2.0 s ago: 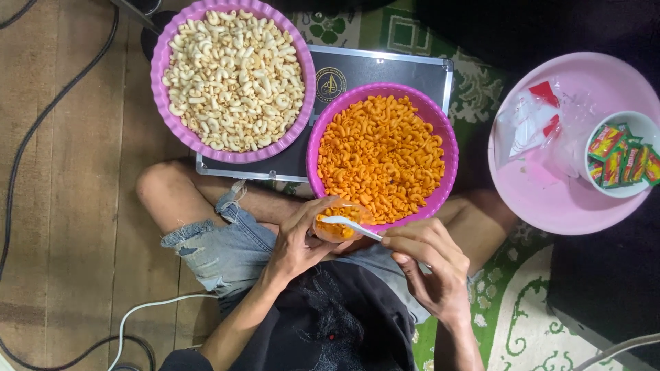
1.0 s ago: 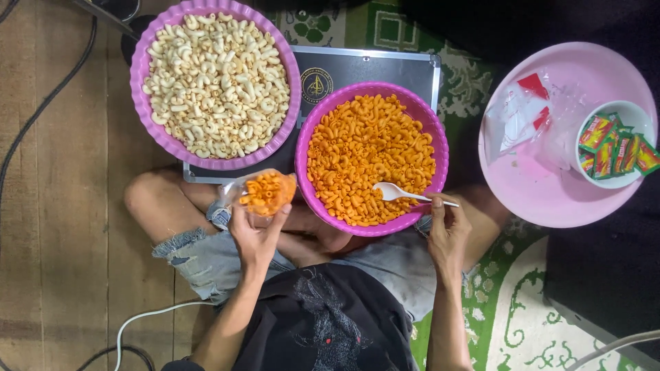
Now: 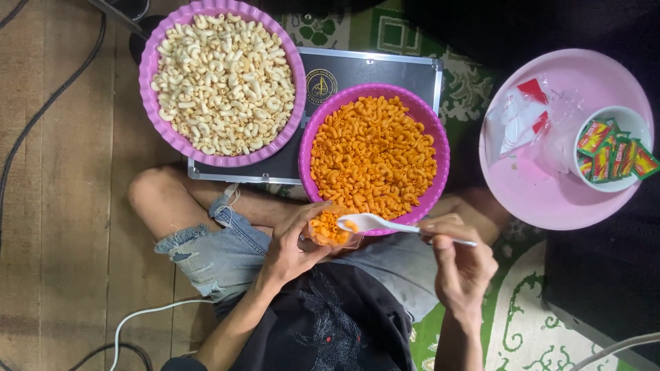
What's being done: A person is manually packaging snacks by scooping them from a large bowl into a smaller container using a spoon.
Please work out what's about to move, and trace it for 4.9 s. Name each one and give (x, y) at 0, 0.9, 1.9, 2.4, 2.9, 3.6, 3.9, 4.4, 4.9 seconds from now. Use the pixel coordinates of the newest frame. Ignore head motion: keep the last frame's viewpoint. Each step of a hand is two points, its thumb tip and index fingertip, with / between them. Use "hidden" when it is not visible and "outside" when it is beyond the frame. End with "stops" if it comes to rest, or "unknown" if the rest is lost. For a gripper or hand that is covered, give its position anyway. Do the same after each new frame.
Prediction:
white plastic spoon: (390, 225) (360, 243) (410, 199) (403, 195) (435, 204) (362, 236) (367, 232) (404, 191) (409, 194)
small clear plastic bag of orange snacks: (333, 228) (332, 225) (309, 205) (310, 203) (340, 215) (347, 220) (347, 220) (277, 188) (264, 181)
left hand: (338, 248)/(325, 206) (342, 248)/(327, 207) (326, 225)/(304, 196) (328, 221)/(306, 193) (341, 235)/(329, 192) (350, 243)/(340, 199) (352, 242)/(341, 199) (294, 205)/(268, 181) (282, 197)/(255, 177)
right hand: (436, 241)/(431, 230) (398, 262)/(391, 249) (437, 205)/(429, 203) (429, 201)/(421, 197) (476, 215)/(463, 209) (400, 268)/(395, 255) (406, 264)/(403, 253) (428, 200)/(422, 196) (440, 198)/(431, 195)

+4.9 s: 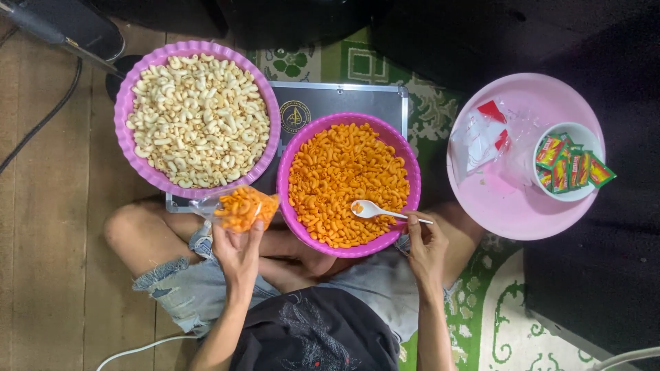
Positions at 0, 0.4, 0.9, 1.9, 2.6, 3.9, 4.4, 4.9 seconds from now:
white plastic spoon: (384, 212) (395, 221) (334, 255) (339, 247) (334, 245) (394, 214) (372, 212) (380, 213)
small clear plastic bag of orange snacks: (241, 208) (312, 243) (317, 249) (317, 246) (316, 248) (292, 228) (289, 226) (253, 213)
left hand: (260, 223)/(232, 205) (314, 259)/(301, 230) (327, 267)/(312, 230) (325, 265)/(308, 229) (325, 266)/(303, 226) (304, 249)/(282, 217) (301, 244)/(278, 211) (269, 230)/(240, 205)
right hand: (413, 215)/(405, 212) (432, 225)/(423, 221) (371, 278)/(365, 268) (380, 275)/(372, 263) (363, 278)/(356, 264) (428, 228)/(422, 221) (387, 214)/(381, 211) (404, 219)/(398, 215)

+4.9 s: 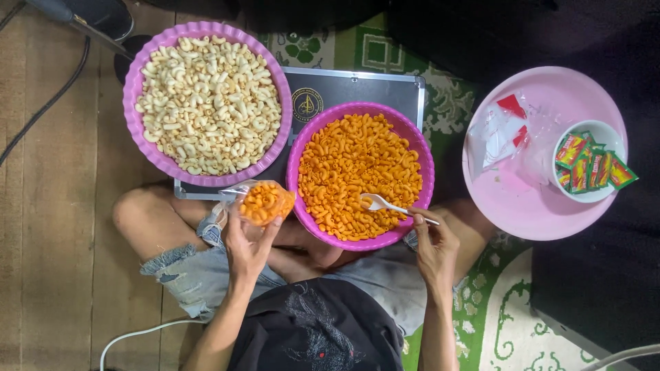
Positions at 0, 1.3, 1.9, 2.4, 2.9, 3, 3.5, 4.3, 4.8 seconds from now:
white plastic spoon: (392, 207) (354, 230) (357, 240) (350, 237) (395, 193) (394, 187) stops
small clear plastic bag of orange snacks: (262, 202) (315, 229) (319, 231) (316, 233) (308, 235) (303, 236) (275, 232) (250, 184) (251, 185)
left hand: (278, 220)/(248, 194) (318, 248)/(306, 212) (322, 250)/(303, 212) (321, 250)/(306, 215) (310, 250)/(302, 216) (305, 251)/(297, 217) (281, 246)/(274, 215) (249, 203)/(230, 170) (238, 204)/(238, 198)
right hand: (416, 215)/(410, 210) (380, 273)/(374, 265) (387, 283)/(383, 273) (378, 276)/(374, 267) (415, 211)/(417, 205) (412, 212)/(444, 196) (311, 240)/(293, 239) (275, 191)/(273, 193) (271, 196)/(274, 190)

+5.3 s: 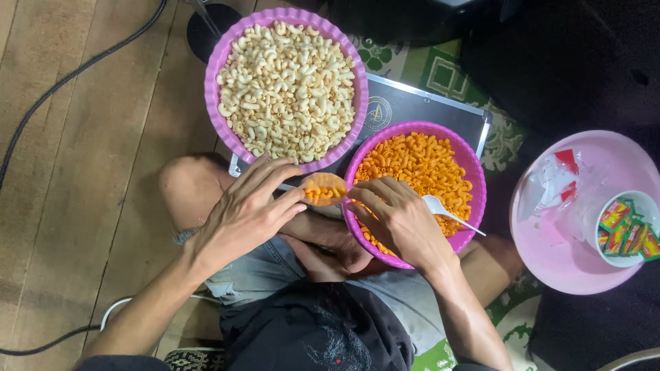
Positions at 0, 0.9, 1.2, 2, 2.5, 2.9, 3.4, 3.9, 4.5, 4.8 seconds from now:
right hand: (351, 209)/(346, 199) (352, 207)/(348, 192) (351, 199)/(351, 189) stops

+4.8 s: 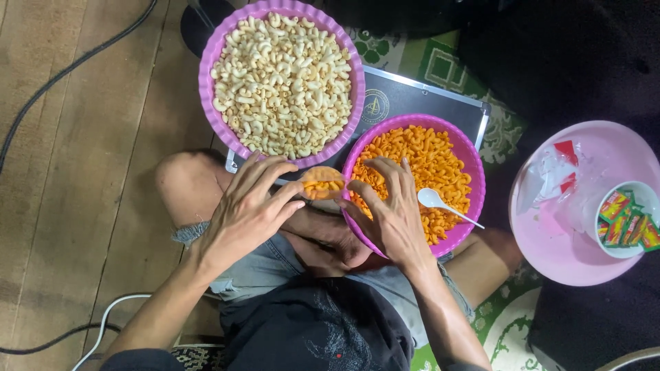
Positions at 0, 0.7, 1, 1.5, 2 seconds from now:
left hand: (297, 203)/(301, 189) (297, 200)/(298, 185) (296, 201)/(298, 186) (297, 203)/(299, 185) (311, 206)/(302, 183)
right hand: (343, 203)/(350, 185) (335, 202)/(348, 183) (333, 205)/(351, 183) (329, 208)/(350, 181) (336, 205)/(354, 177)

